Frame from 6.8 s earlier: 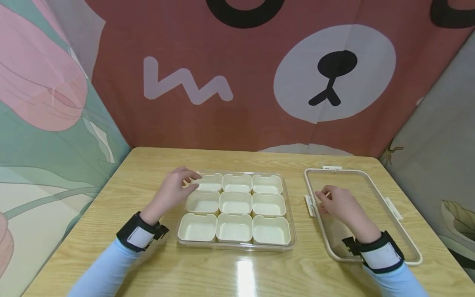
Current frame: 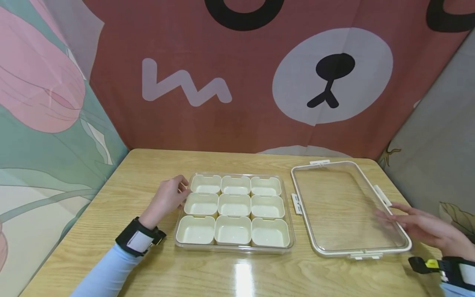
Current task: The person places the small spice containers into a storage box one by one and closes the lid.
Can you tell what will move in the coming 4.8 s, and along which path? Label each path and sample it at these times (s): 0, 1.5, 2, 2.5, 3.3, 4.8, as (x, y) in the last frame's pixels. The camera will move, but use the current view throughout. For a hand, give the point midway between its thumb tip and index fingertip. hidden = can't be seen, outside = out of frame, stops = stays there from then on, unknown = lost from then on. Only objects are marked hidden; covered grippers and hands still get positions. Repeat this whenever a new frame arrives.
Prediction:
clear lid with white rim and latches: (346, 206) (348, 199) (344, 196) (342, 195) (345, 195) (340, 193)
right hand: (393, 210) (395, 210) (392, 201) (387, 201) (390, 209) (393, 198)

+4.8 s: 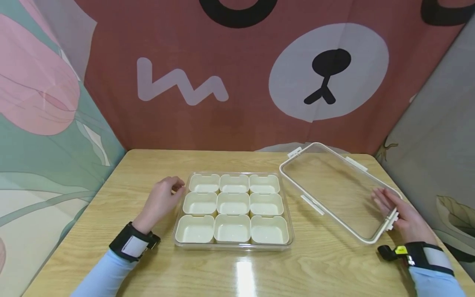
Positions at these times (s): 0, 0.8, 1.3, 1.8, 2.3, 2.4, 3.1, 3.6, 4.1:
clear lid with white rim and latches: (338, 189) (324, 189) (309, 189) (294, 193) (278, 196) (274, 196) (250, 196) (242, 201) (236, 202)
left hand: (186, 188) (184, 186) (176, 189) (170, 189) (164, 189) (164, 189) (158, 190) (155, 190) (152, 190)
right hand: (391, 193) (368, 179) (348, 173) (328, 172) (313, 170) (310, 170) (287, 169) (278, 171) (272, 172)

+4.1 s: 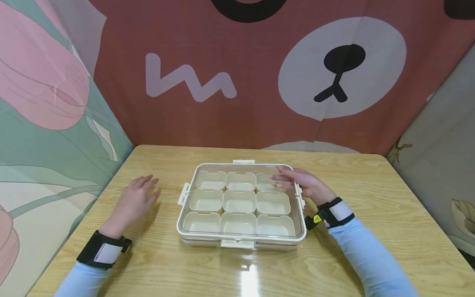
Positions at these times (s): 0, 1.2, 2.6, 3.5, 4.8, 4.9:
left hand: (159, 186) (161, 187) (162, 187) (162, 187) (174, 184) (178, 184)

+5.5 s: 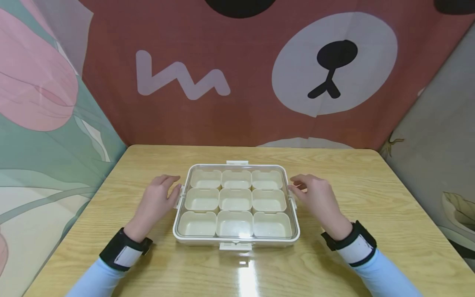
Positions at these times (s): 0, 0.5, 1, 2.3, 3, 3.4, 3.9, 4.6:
left hand: (181, 182) (184, 185) (183, 187) (187, 190) (192, 188) (196, 189) (197, 187) (219, 203)
right hand: (292, 184) (296, 190) (298, 190) (291, 196) (295, 197) (298, 195) (300, 195) (291, 178)

